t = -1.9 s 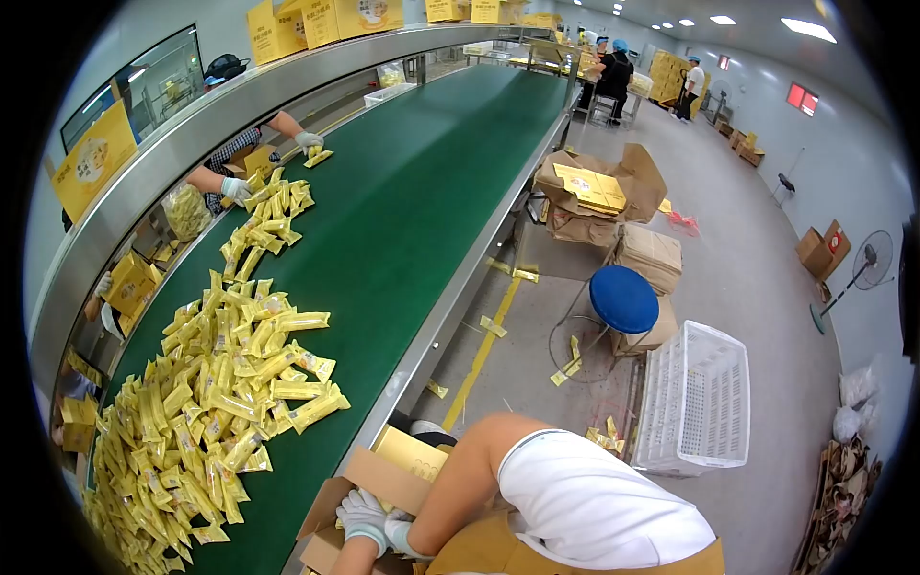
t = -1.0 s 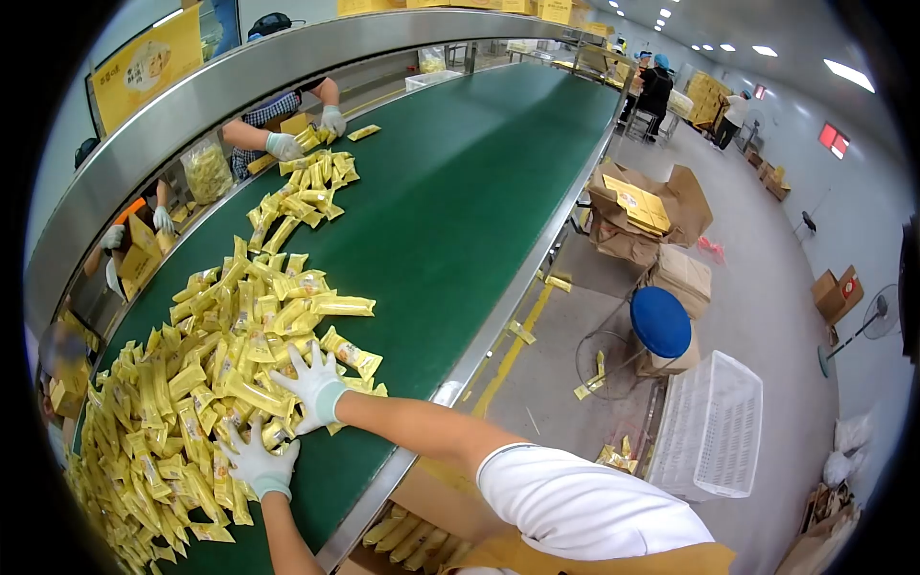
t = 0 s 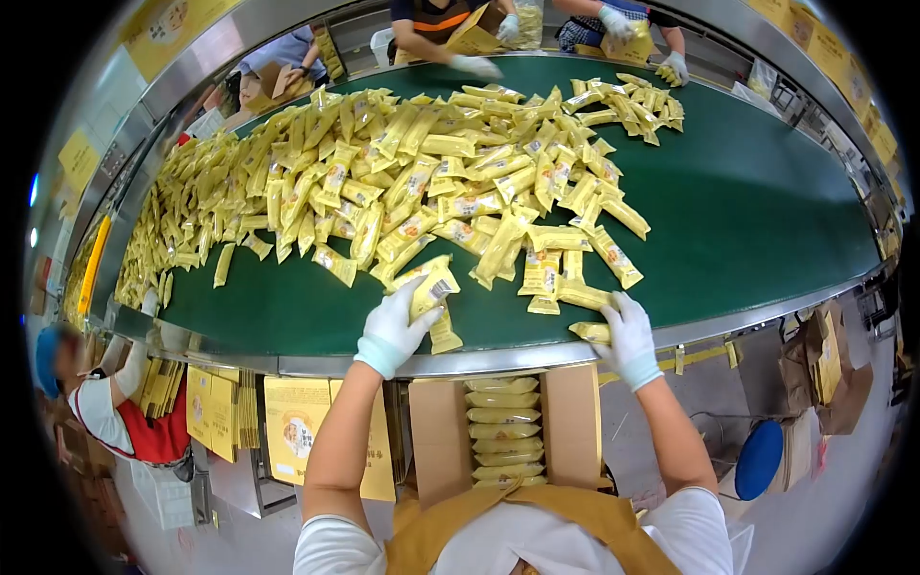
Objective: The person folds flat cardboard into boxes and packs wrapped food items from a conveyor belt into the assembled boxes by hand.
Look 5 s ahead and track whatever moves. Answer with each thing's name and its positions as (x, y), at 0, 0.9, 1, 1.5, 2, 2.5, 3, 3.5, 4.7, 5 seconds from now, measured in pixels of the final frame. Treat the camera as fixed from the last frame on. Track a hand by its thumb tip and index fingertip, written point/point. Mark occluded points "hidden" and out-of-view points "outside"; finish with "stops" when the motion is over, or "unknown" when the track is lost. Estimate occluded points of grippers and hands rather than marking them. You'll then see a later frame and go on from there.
bunch of yellow wrapped snacks: (428, 292) (419, 249) (425, 254) (419, 278) (421, 302) (425, 309) (427, 310) (428, 309) (518, 243) (500, 259)
bunch of yellow wrapped snacks: (589, 313) (586, 277) (588, 245) (573, 257) (584, 301) (581, 303) (591, 284) (630, 268) (569, 325) (564, 316)
left hand: (441, 316)/(424, 284) (422, 280)/(408, 256) (425, 281)/(408, 257) (408, 296)/(408, 271) (432, 334)/(403, 278) (434, 338)/(410, 284) (435, 338)/(410, 284) (435, 338)/(410, 284) (529, 273)/(505, 235) (505, 297)/(483, 247)
right hand: (596, 342)/(604, 311) (598, 300)/(601, 273) (594, 269)/(599, 238) (588, 271)/(589, 251) (585, 341)/(605, 274) (579, 328)/(600, 272) (581, 307)/(615, 259) (615, 287)/(646, 262) (559, 357)/(584, 308) (552, 342)/(584, 305)

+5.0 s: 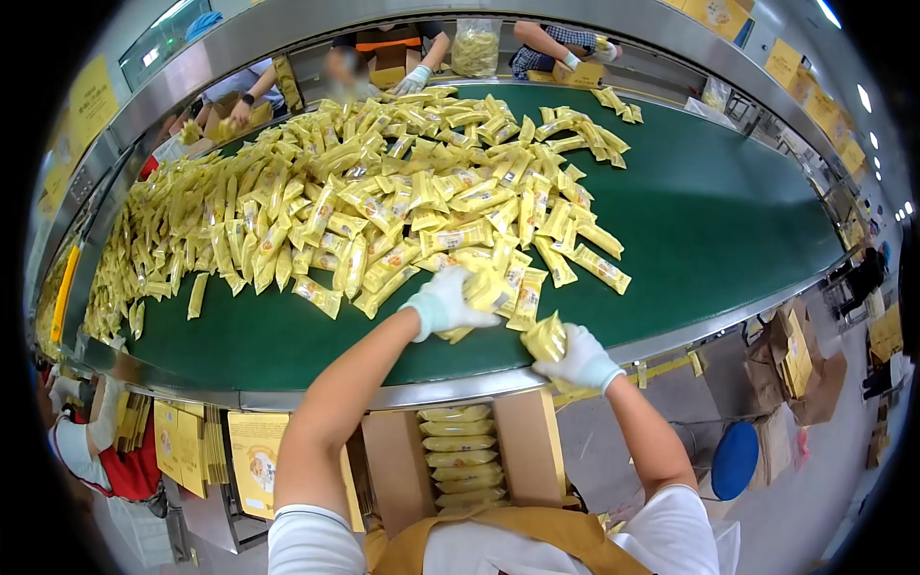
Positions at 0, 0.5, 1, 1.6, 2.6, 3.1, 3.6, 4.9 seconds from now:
bunch of yellow wrapped snacks: (483, 289) (395, 341) (261, 378) (242, 436) (378, 352) (308, 354) (425, 478) hidden
bunch of yellow wrapped snacks: (545, 339) (541, 321) (559, 329) (557, 343) (510, 340) (492, 426) hidden hidden
left hand: (491, 325)/(464, 277) (408, 380)/(393, 336) (289, 412)/(249, 377) (267, 470)/(229, 422) (393, 382)/(364, 330) (336, 381)/(276, 319) (436, 509)/(418, 427) (372, 293)/(352, 258)
right hand: (537, 365)/(563, 328) (517, 320)/(525, 273) (556, 335)/(555, 305) (564, 365)/(560, 335) (512, 374)/(515, 319) (507, 484)/(489, 381) (418, 509)/(396, 470) (473, 304)/(490, 268)

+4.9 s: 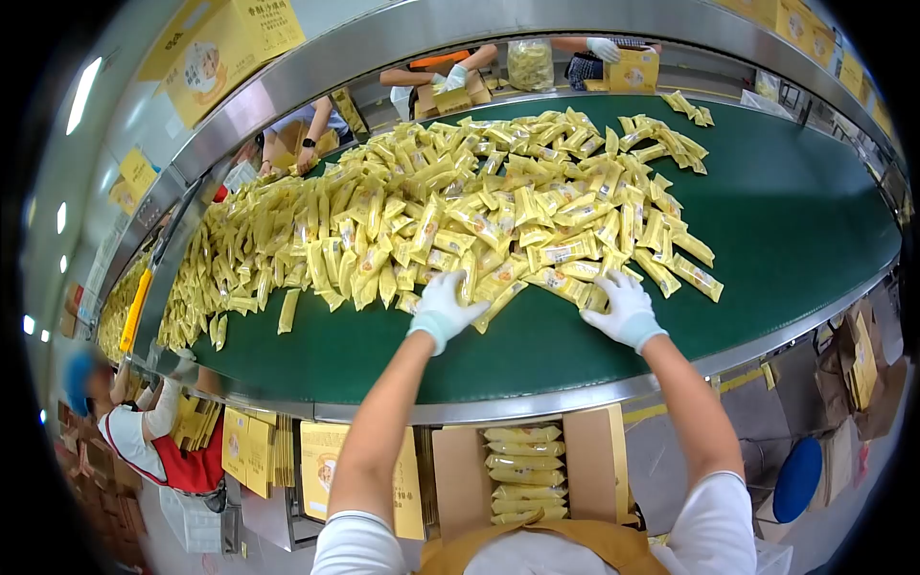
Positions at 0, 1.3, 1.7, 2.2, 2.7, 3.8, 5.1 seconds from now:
yellow cardboard box with snack packs: (526, 471) (526, 471) (526, 471) (526, 471) (526, 471) (526, 471) (508, 381)
bunch of yellow wrapped snacks: hidden (471, 361) (451, 345) (463, 363) (460, 362) (494, 480) hidden
bunch of yellow wrapped snacks: (592, 293) (555, 349) (639, 313) (618, 338) (621, 339) (503, 518) hidden
left hand: (486, 308)/(462, 274) (469, 378)/(460, 349) (450, 363)/(435, 347) (465, 383)/(445, 344) (460, 382)/(447, 345) (493, 500)/(505, 462) (474, 448)/(447, 409)
right hand: (585, 316)/(599, 280) (574, 359)/(572, 333) (639, 329)/(655, 318) (609, 358)/(636, 331) (618, 367)/(640, 317) (516, 537)/(519, 527) (566, 379)/(590, 395)

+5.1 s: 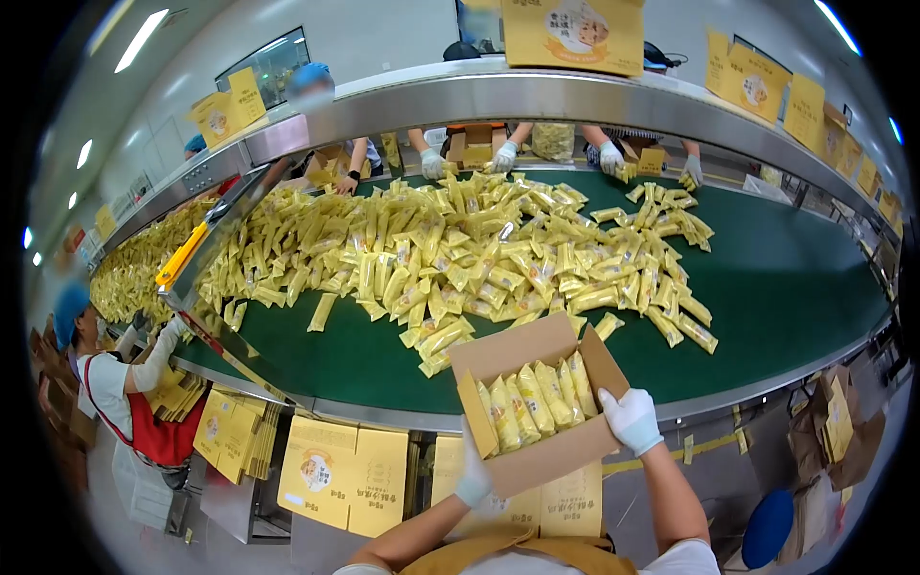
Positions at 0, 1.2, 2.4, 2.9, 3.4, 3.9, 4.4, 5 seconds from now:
yellow cardboard box with snack packs: (538, 402) (652, 50) (652, 50) (652, 50) hidden hidden hidden hidden
yellow printed folding carton: (520, 496) (520, 496) (584, 482) (567, 495) (525, 466) (540, 476) (515, 470) (503, 466)
left hand: (506, 457)/(476, 424) (448, 376)/(448, 363) (451, 549)/(490, 542) (453, 571)/(458, 559) (488, 524)/(470, 512) (489, 498)/(489, 473) (501, 539)/(515, 469) (508, 526)/(505, 449)
right hand: (601, 392)/(615, 410) (538, 292)/(532, 258) (657, 450)/(671, 423) (611, 489)/(618, 458) (498, 534)/(513, 510) (560, 518)/(566, 452) (523, 497)/(524, 471) (548, 463)/(552, 453)

